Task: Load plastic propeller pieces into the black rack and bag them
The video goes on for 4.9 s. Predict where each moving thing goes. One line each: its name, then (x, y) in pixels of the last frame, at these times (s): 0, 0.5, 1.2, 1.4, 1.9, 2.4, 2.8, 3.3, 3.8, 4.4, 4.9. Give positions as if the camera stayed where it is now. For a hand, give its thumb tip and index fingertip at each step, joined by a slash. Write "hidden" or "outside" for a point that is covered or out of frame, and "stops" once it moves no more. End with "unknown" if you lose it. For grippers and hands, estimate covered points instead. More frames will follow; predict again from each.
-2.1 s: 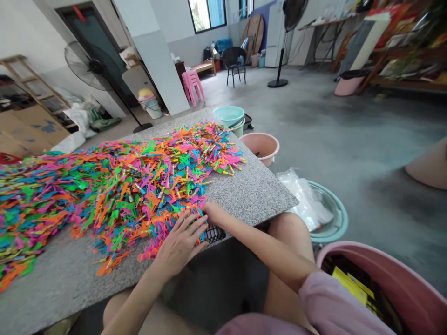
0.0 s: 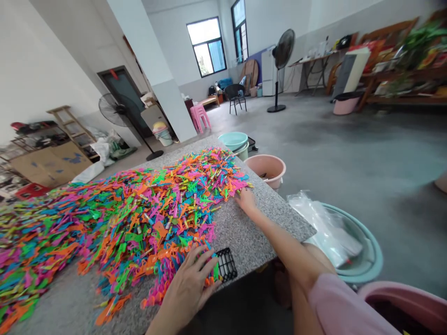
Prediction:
orange propeller piece: (235, 191) (234, 229) (216, 251) hidden hidden hidden hidden hidden hidden hidden hidden
pink propeller piece: hidden hidden hidden hidden (238, 199) (224, 264) (217, 264) (218, 266) (218, 266) hidden hidden
pink and orange propeller piece: hidden hidden hidden hidden hidden hidden hidden (240, 184) (232, 204) (216, 240) (221, 242)
right hand: (239, 199)/(240, 192) (236, 240)/(234, 241) (212, 249)/(212, 248) (227, 236)/(221, 227) (237, 213)/(237, 213) (225, 273)/(223, 268) (223, 277)/(221, 267) (249, 188)/(245, 186) unknown

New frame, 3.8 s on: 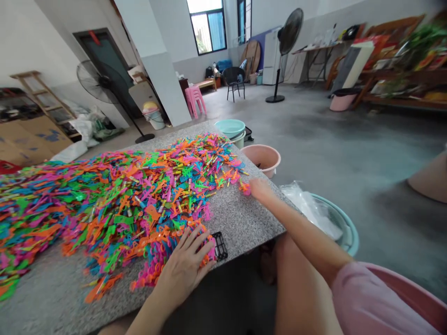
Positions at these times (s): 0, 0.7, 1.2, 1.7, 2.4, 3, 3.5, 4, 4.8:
pink and orange propeller piece: (226, 190) (210, 224) (215, 227) (207, 228) hidden hidden hidden hidden hidden
pink and orange propeller piece: hidden (239, 195) (239, 195) (239, 195) (235, 210) (212, 243) hidden hidden hidden
pink and orange propeller piece: hidden (240, 183) (240, 183) (240, 183) (240, 183) (240, 183) (240, 183) (240, 193) (211, 225)
left hand: (212, 259)/(216, 244) (211, 258)/(214, 244) (211, 258)/(216, 244) (211, 258)/(216, 245) (217, 257)/(220, 246) (212, 252)/(218, 245) (217, 249)/(218, 239) (213, 254)/(214, 244) (213, 253)/(218, 241)

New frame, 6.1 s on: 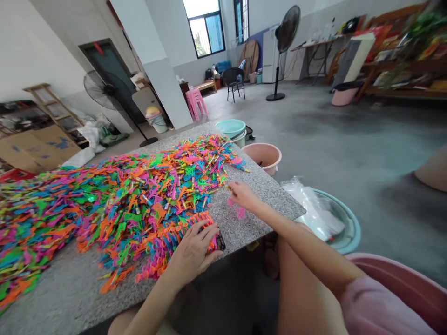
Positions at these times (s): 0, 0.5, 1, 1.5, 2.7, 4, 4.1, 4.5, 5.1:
black plastic rack: (219, 242) (219, 242) (219, 242) (219, 242) (219, 242) (219, 242) (219, 242) (194, 257) (248, 217)
pink propeller piece with yellow tip: (238, 207) (238, 244) (255, 254) (248, 250) (218, 239) hidden hidden hidden hidden
green and orange propeller piece: hidden hidden hidden hidden hidden (220, 217) (218, 219) (219, 231) (269, 240)
left hand: (220, 253)/(221, 232) (230, 238)/(231, 239) (254, 253)/(252, 257) (255, 251)/(251, 250) (219, 241)/(220, 231) (219, 242)/(223, 232) (219, 242)/(223, 232) (218, 252)/(216, 227) (248, 232)/(260, 218)
right hand: (233, 195)/(228, 194) (259, 277)/(255, 247) (261, 264)/(251, 250) (257, 265)/(252, 250) (225, 245)/(221, 239) (216, 229)/(212, 227) (215, 229)/(210, 226) (221, 234)/(217, 236) (267, 243)/(263, 235)

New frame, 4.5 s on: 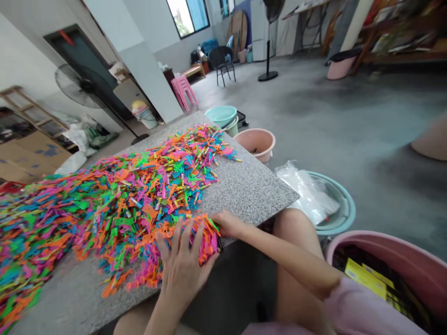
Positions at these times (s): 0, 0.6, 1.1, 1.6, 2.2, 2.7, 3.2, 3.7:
black plastic rack: (185, 256) (238, 208) (227, 196) stops
clear plastic bag: hidden hidden hidden hidden hidden (331, 204) outside (353, 189)
green and orange propeller piece: (212, 225) (261, 230) (239, 224) (239, 224) (239, 224) (239, 224) (239, 224) hidden
left hand: (210, 248)/(205, 224) (238, 225)/(249, 211) (214, 251)/(215, 231) (214, 257)/(212, 237) (260, 272)/(264, 253) (285, 272)/(285, 257) (385, 266)/(364, 268) (297, 208)/(284, 204)
right hand: (214, 228)/(211, 230) (260, 232)/(256, 225) (303, 214)/(304, 205) (303, 221)/(300, 223) (317, 206)/(320, 213) (339, 214)/(350, 226) outside (392, 199)/(394, 205)

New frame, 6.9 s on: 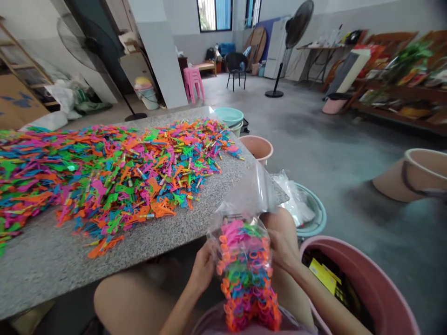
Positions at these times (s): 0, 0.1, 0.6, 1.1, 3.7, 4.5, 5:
black plastic rack: (247, 277) (249, 278) (248, 268) (249, 267) (235, 270) (246, 260) (236, 225)
clear plastic bag: (244, 205) (246, 213) (243, 214) (247, 220) (231, 245) (241, 220) (235, 196)
left hand: (224, 246)/(224, 248) (226, 257)/(228, 261) (218, 253)/(222, 257) (218, 275)/(225, 270) unknown
right hand: (258, 247)/(258, 254) (261, 253)/(257, 257) (269, 251)/(263, 254) (275, 275)/(264, 269) (266, 285)/(255, 279) (265, 208)/(268, 221) (259, 180)/(259, 191)

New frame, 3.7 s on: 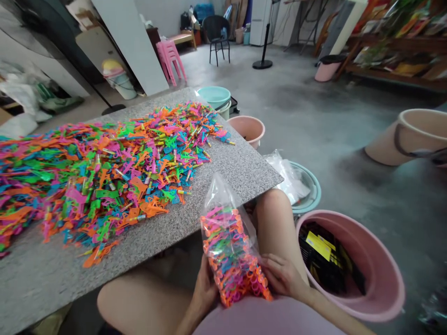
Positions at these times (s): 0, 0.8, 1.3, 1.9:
black plastic rack: (233, 260) (239, 251) (227, 219) (234, 223)
clear plastic bag: (227, 234) (232, 213) (222, 189) (231, 193)
right hand: (264, 268)/(253, 264) (256, 197)/(260, 209) (247, 168)/(248, 180) (265, 181)/(266, 191)

